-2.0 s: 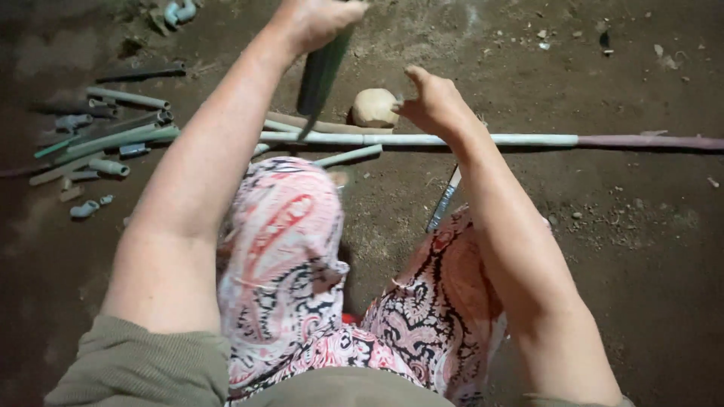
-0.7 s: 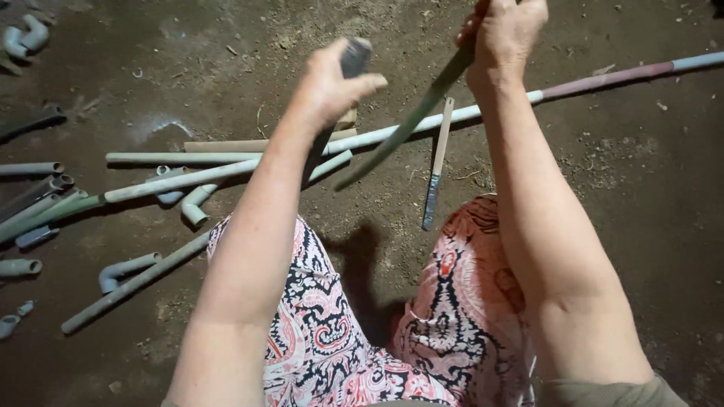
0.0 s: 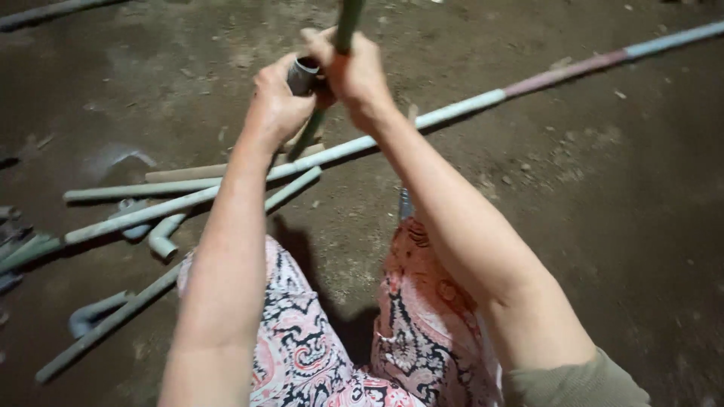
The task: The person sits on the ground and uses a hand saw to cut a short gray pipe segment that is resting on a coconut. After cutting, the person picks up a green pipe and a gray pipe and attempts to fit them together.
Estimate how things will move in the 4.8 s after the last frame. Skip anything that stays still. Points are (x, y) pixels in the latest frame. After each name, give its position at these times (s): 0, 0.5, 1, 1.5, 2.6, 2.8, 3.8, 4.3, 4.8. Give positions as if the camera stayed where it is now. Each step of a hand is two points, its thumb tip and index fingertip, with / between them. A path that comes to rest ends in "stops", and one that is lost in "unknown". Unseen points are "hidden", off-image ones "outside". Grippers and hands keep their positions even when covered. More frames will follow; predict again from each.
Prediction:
short dark gray pipe: (299, 86) (213, 93) (182, 86) (141, 103) (71, 92) (78, 99) (29, 116) (83, 127) (95, 125)
curved bright green pipe: (342, 51) (321, 83) (361, 41) (393, 35) (365, 43) (371, 51) (348, 46) (374, 38) (381, 34)
left hand: (322, 90)/(313, 73) (129, 50)/(157, 64) (167, 51)/(191, 60) (102, 75)/(135, 75) (90, 64)/(119, 67) (88, 68)/(117, 71) (105, 73)/(139, 71) (105, 92)/(143, 84) (114, 90)/(149, 82)
right hand: (314, 38)/(317, 52) (283, 81)/(281, 71) (333, 30)/(330, 27) (377, 1)/(375, 21) (344, 33)/(347, 45) (345, 46)/(347, 47) (341, 20)/(336, 46) (358, 7)/(353, 42) (360, 13)/(355, 32)

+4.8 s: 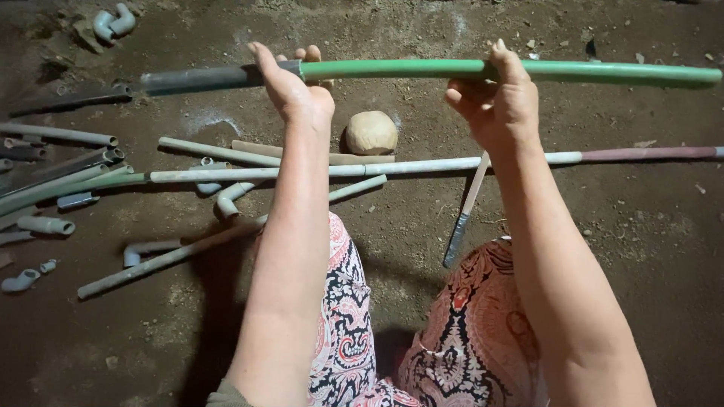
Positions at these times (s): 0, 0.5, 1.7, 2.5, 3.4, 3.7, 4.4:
short dark gray pipe: (221, 78) (224, 84) (242, 67) (260, 74) (253, 87) (251, 92) hidden
curved bright green pipe: (509, 70) (506, 80) (494, 80) (499, 79) hidden hidden (402, 66)
left hand: (250, 53)/(276, 55) (258, 52)/(281, 58) (274, 40)/(292, 54) (235, 55)/(262, 59) (279, 33)/(291, 36) (252, 61)/(269, 68) (265, 145)/(246, 140)
right hand: (498, 47)/(483, 62) (494, 53)/(496, 68) (481, 55)/(477, 75) (531, 52)/(523, 65) unknown

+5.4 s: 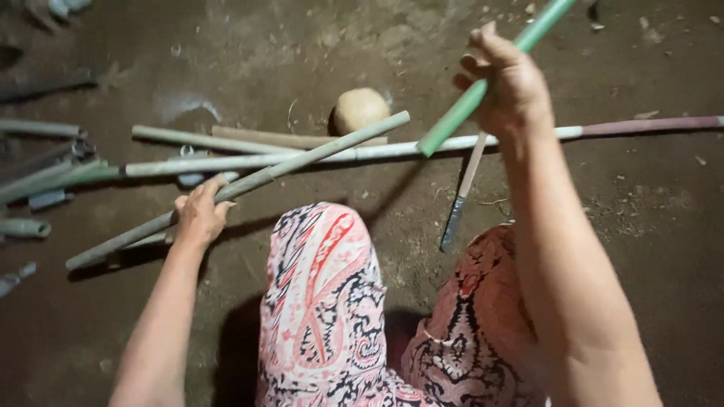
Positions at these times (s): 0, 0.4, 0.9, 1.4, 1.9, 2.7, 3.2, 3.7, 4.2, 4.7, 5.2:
short dark gray pipe: hidden hidden hidden hidden hidden hidden hidden outside (655, 24) (556, 60) (538, 54)
curved bright green pipe: (520, 47) (522, 34) (555, 47) (699, 68) (598, 53) (574, 39) (575, 35) (534, 48) (508, 55) (475, 71) (466, 68)
long dusty gray pipe: (187, 215) (212, 189) (303, 170) (179, 183) (213, 146) (318, 156) (257, 158) (185, 141) (235, 152) (177, 161) (187, 157)
thin pale green pipe: (345, 141) (389, 103) (472, 83) (499, 120) (405, 158) stops
left hand: (228, 206)/(223, 182) (287, 169)/(272, 131) (425, 117)/(419, 108) (295, 104)/(289, 86) (375, 107)/(370, 85) (434, 111)/(418, 116) (425, 106)/(415, 95) (373, 113)/(370, 84) (406, 116)/(410, 85) (403, 119)/(391, 99) (403, 112)/(399, 87)
right hand: (483, 32)/(478, 48) (500, 10)/(482, 30) (549, 6)/(530, 33) (685, 40)/(671, 52) (606, 10)/(582, 15) (561, 10)/(548, 28) (482, 34)/(467, 61) (521, 17)/(486, 46) (456, 44)/(418, 76) (515, 43)/(499, 65) (486, 49)/(481, 73)

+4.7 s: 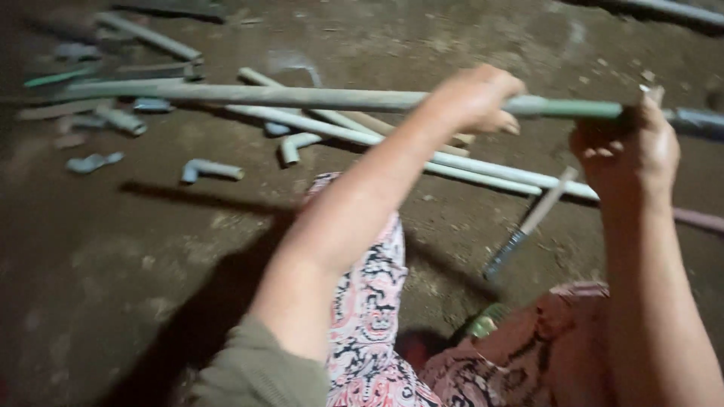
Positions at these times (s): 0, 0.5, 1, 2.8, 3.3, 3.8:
short dark gray pipe: (701, 122) (687, 111) outside hidden hidden hidden
curved bright green pipe: (605, 110) (600, 103) (589, 96) (589, 150) (501, 81) (491, 89)
long dusty gray pipe: (328, 98) (337, 97) (363, 113) (294, 122) stops
left hand: (512, 133)/(506, 111) (514, 127)/(519, 103) (492, 125)/(501, 104) (545, 157)/(540, 121) (506, 86)/(478, 81) (485, 86)/(449, 77)
right hand: (661, 94)/(634, 111) (629, 91)/(614, 112) (670, 74)/(643, 84) unknown

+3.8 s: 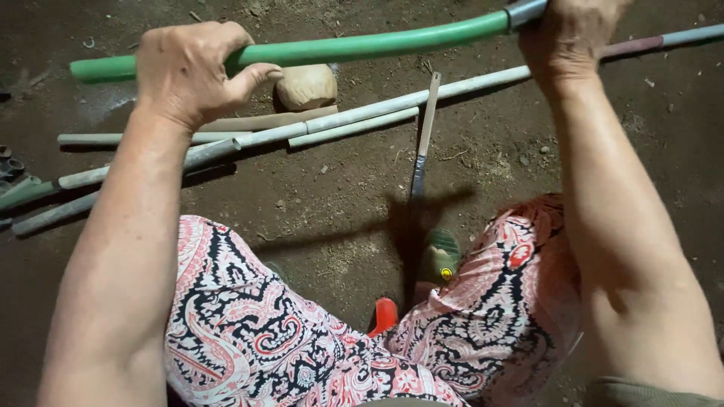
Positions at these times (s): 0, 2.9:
curved bright green pipe: (294, 53) (158, 294)
left hand: (277, 56)/(236, 65) (142, 181)/(130, 168)

